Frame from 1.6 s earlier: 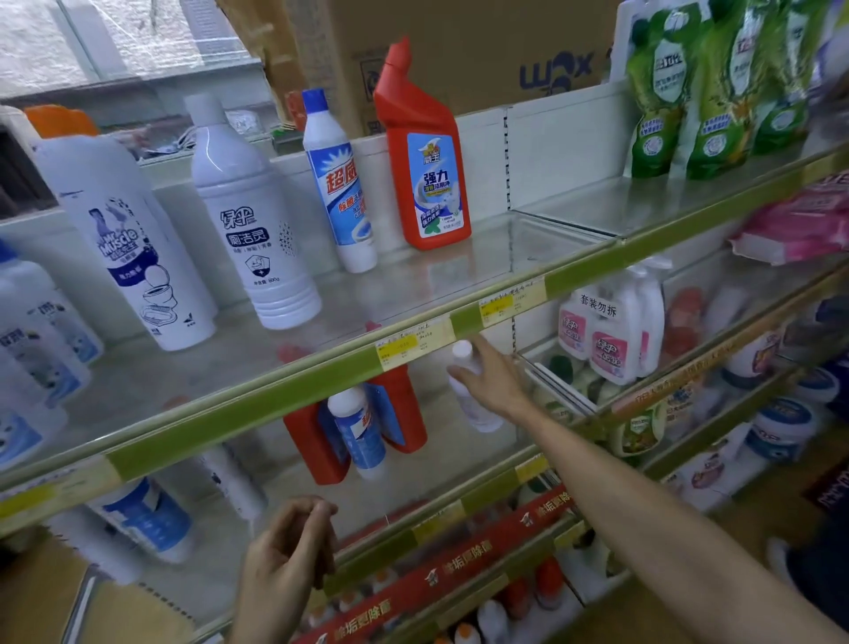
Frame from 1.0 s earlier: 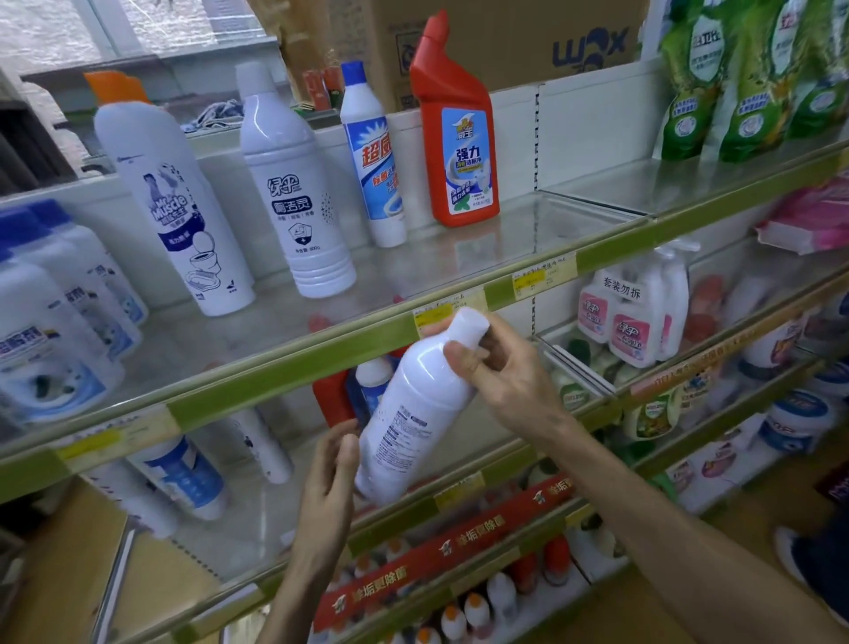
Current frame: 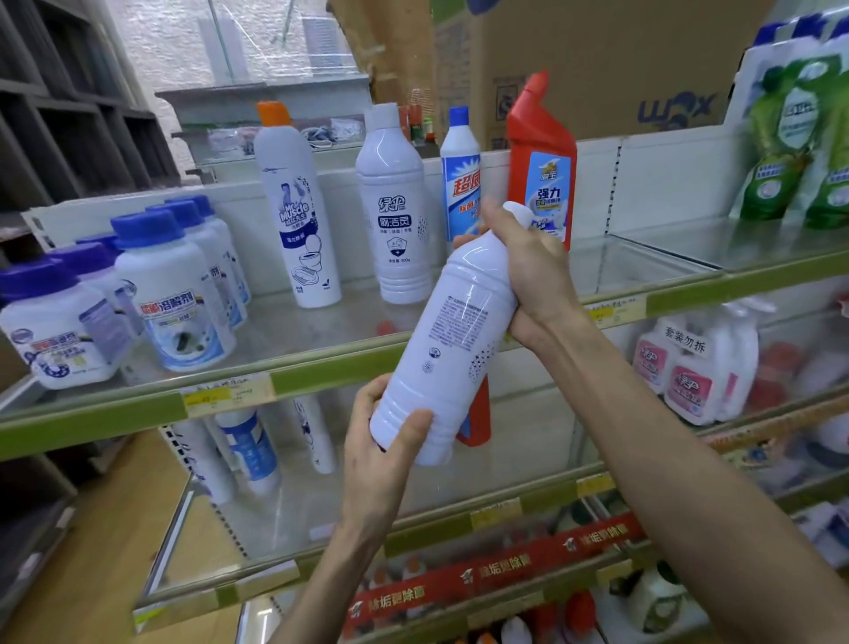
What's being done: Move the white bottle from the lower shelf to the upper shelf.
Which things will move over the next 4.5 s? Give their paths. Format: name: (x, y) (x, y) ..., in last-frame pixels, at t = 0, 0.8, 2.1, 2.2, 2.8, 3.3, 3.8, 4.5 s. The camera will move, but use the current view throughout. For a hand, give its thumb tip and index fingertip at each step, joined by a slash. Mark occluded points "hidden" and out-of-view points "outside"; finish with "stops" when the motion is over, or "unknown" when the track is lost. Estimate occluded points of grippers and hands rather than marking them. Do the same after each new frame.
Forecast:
white ribbed bottle with white cap: (451, 339) (443, 343) (409, 221) (408, 227) stops
white bottle with blue cap and blue label: (436, 405) (436, 405) (436, 405) (436, 405) (436, 405) (430, 416) (431, 432) (448, 371)
left hand: (430, 409)/(409, 383) (388, 384)/(452, 397) (426, 288)/(379, 250) (386, 295)/(369, 275) (371, 453)/(377, 454) (364, 467)/(370, 464) (361, 444)/(378, 447) (465, 461)/(421, 413)
right hand: (477, 204)/(474, 228) (467, 196)/(459, 222) (399, 102)/(414, 106) (455, 152)/(449, 157) (454, 414)/(458, 410) (410, 402)/(420, 383) (420, 445)/(429, 409) (461, 256)/(454, 276)

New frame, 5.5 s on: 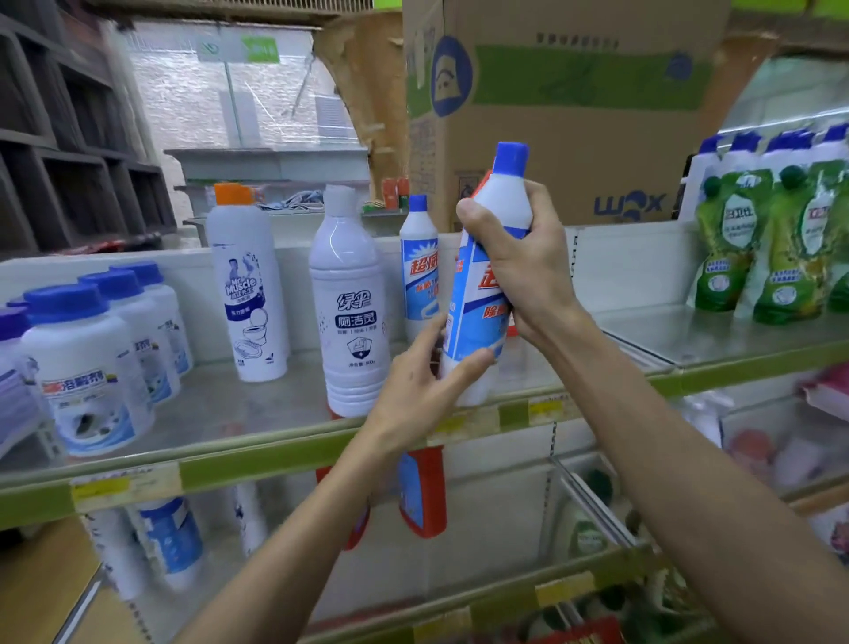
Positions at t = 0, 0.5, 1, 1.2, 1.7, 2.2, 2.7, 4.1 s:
white bottle with blue cap and blue label: (486, 275) (454, 279) (438, 283) (437, 283) (436, 268) stops
white bottle with blue cap and blue label: (170, 534) (170, 534) (170, 534) (170, 534) (170, 534) (170, 534) (159, 540) (150, 622)
left hand: (492, 350)/(475, 315) (453, 352)/(447, 338) (452, 356)/(460, 357) (451, 356)/(458, 358) (427, 395)/(437, 397) (203, 614)/(218, 610) (147, 493)/(147, 500) (45, 593)/(105, 614)
right hand: (465, 207)/(488, 200) (424, 229)/(444, 212) (411, 233)/(431, 220) (407, 229)/(429, 220) (431, 273)/(457, 255) (313, 568)/(314, 567) (256, 588)/(254, 582) (198, 631)/(214, 610)

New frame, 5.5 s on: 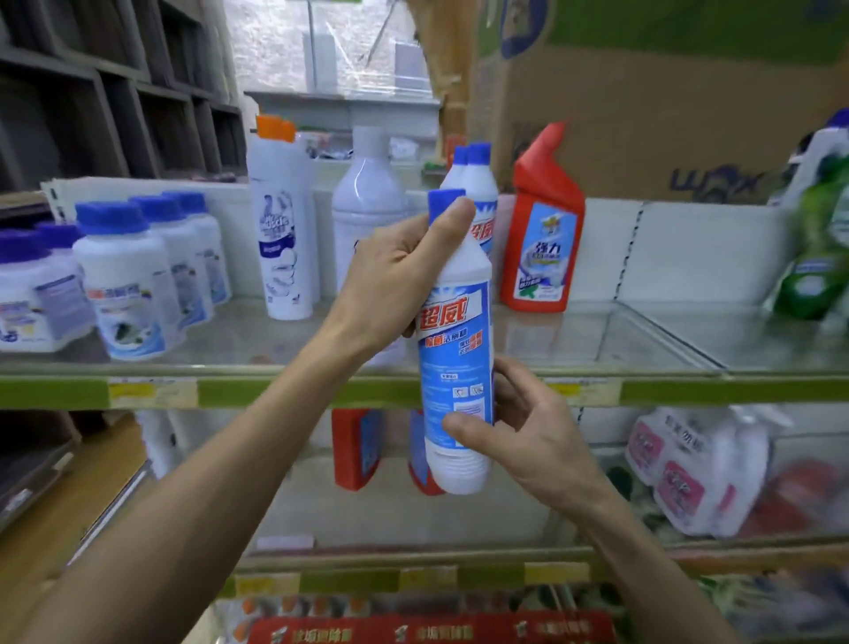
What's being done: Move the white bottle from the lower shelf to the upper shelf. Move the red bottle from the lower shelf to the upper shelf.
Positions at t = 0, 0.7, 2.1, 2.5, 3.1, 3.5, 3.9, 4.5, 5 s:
white bottle with blue cap and blue label: (455, 345) (478, 247) (471, 252) stops
red angled-neck cleaner bottle: (419, 458) (419, 458) hidden (441, 450) (425, 452) (405, 404) (450, 412) (627, 226) (576, 246)
left hand: (465, 204)/(455, 266) (378, 330)/(381, 351) unknown
right hand: (445, 422)/(458, 364) (461, 291)/(474, 267) (537, 503)/(530, 494) (543, 503)/(536, 497) (526, 449)/(504, 458) (512, 439)/(468, 418) (504, 447)/(472, 387) (659, 254)/(638, 238) (587, 260)/(585, 252)

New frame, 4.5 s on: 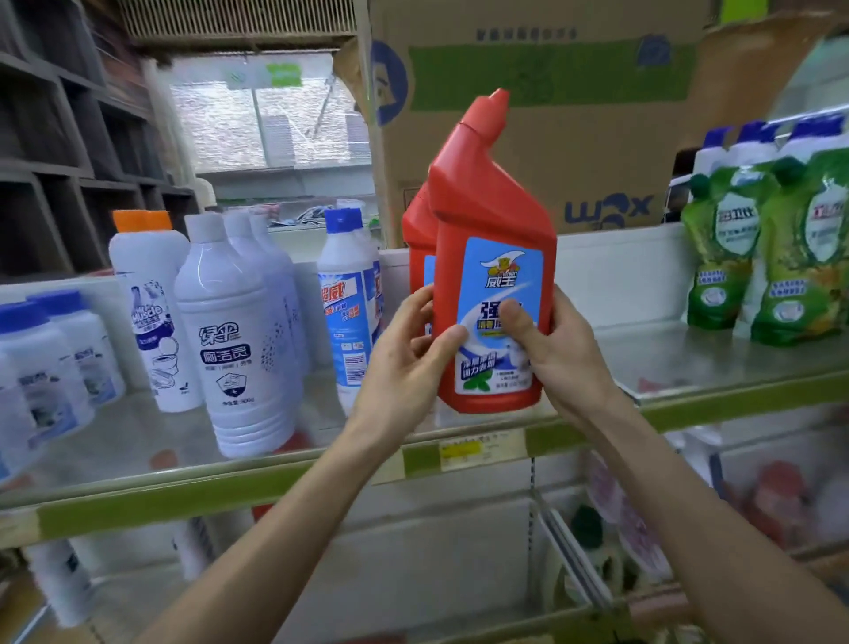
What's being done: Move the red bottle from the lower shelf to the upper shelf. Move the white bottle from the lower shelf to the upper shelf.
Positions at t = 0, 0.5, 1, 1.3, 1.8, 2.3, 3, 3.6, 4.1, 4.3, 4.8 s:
red angled-neck cleaner bottle: (488, 272) (468, 292) (456, 285) (456, 295) stops
white bottle with orange cap: (191, 544) (191, 544) (191, 544) (191, 544) (191, 544) (191, 544) (197, 521) (115, 619) outside outside outside
left hand: (460, 328)/(446, 288) (450, 323)/(432, 300) (442, 320)/(426, 296) (416, 367)/(415, 343) (181, 593)/(204, 583) (97, 636)/(118, 633) (201, 506)/(175, 484) outside/(64, 603) outside outside outside
right hand: (504, 302)/(502, 283) (472, 308)/(475, 298) (452, 302)/(465, 296) (467, 324)/(489, 295) (320, 576)/(319, 571) (241, 639)/(237, 643) (266, 634)/(261, 632) outside/(198, 622) outside outside outside

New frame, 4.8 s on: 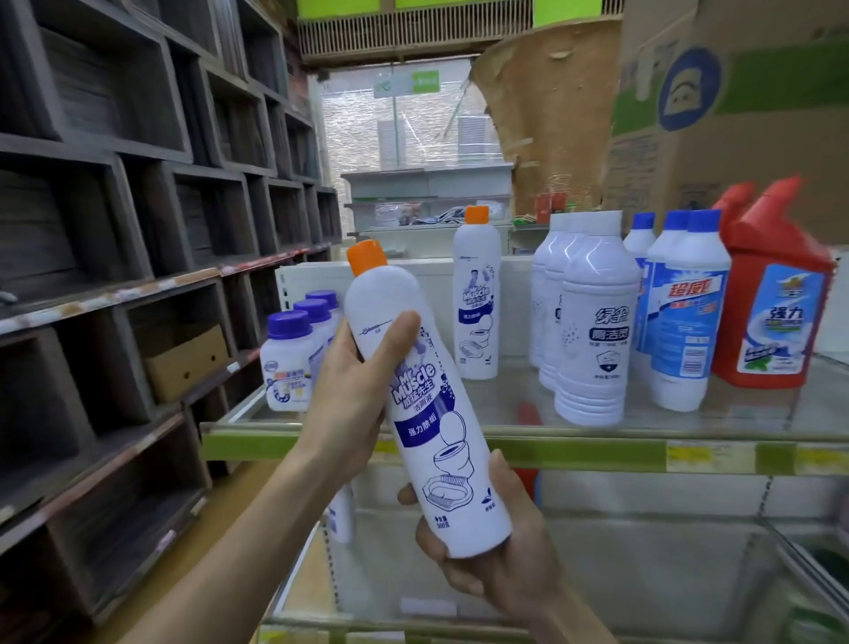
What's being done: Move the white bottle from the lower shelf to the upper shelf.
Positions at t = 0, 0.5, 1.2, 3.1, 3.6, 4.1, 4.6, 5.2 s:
white bottle with orange cap: (427, 405) (490, 310) (478, 309) (456, 296) stops
white bottle with orange cap: (341, 514) (341, 514) (341, 514) (329, 502) (316, 498) (322, 499) (324, 565) (440, 517)
left hand: (411, 320)/(406, 316) (512, 258)/(485, 254) (497, 266)/(482, 259) (350, 475)/(342, 461) (331, 481)/(313, 451) (338, 480)/(318, 450) (304, 524)/(306, 525) (380, 412)/(417, 415)
right hand: (488, 454)/(399, 480) (546, 446)/(542, 432) (549, 480)/(551, 487) (430, 626)/(420, 624) (394, 610)/(389, 610) (398, 607)/(395, 608) (343, 635)/(359, 568) (516, 578)/(449, 585)

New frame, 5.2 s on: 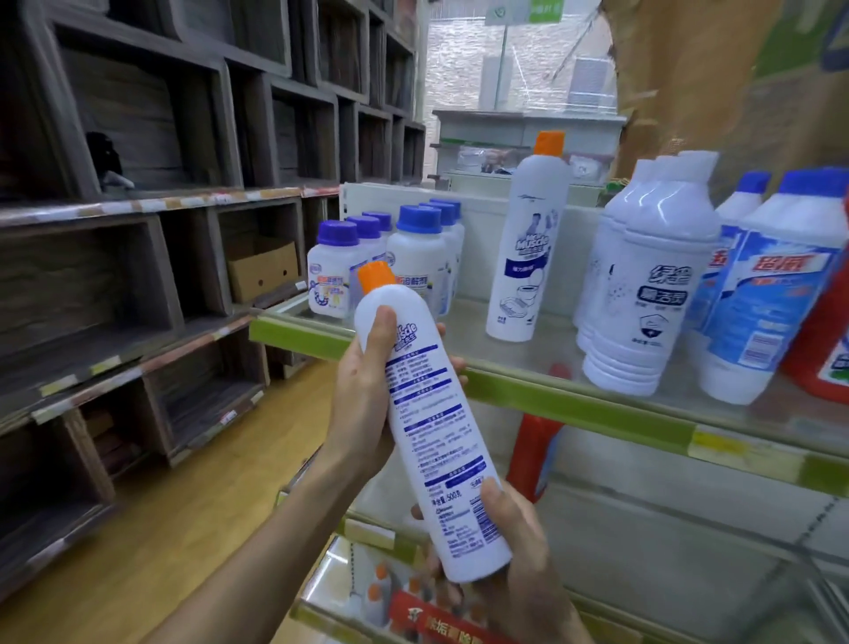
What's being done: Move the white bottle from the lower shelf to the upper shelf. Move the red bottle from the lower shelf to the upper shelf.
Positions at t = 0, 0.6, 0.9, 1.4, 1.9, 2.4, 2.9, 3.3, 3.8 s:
white bottle with orange cap: (431, 428) (477, 391) (484, 384) (521, 257) (531, 254) (528, 251) stops
red angled-neck cleaner bottle: (535, 454) (535, 454) (535, 454) (535, 454) (535, 454) (535, 454) (535, 454) (535, 454) (539, 435)
left hand: (390, 314)/(431, 332) (472, 275)/(500, 286) (482, 254)/(516, 283) (570, 249)/(515, 210) (576, 251)/(531, 213) (569, 265)/(515, 207) (476, 443)/(481, 431) (460, 491)/(467, 488) (444, 488)/(450, 486)
right hand: (480, 487)/(424, 485) (452, 514)/(493, 417) (453, 490)/(479, 430) (503, 416)/(561, 364) (529, 444)/(555, 404) (513, 462)/(527, 433) (549, 516)/(546, 510) (538, 541)/(558, 523) (503, 461)/(554, 449)

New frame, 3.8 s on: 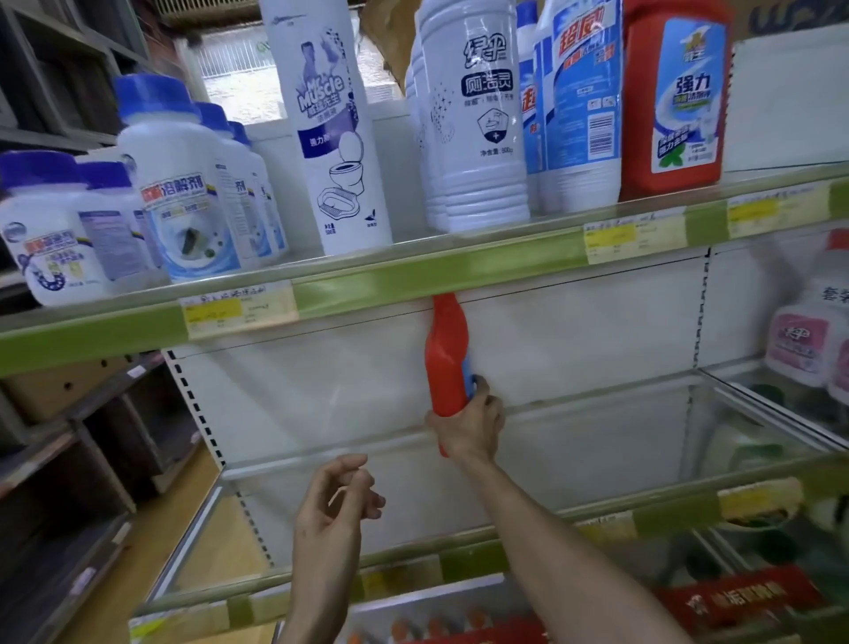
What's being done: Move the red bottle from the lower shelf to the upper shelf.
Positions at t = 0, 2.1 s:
red angled-neck cleaner bottle: (450, 372) outside
left hand: (358, 470)/(364, 462) outside/(610, 56)
right hand: (425, 417)/(471, 380) outside/(756, 225)

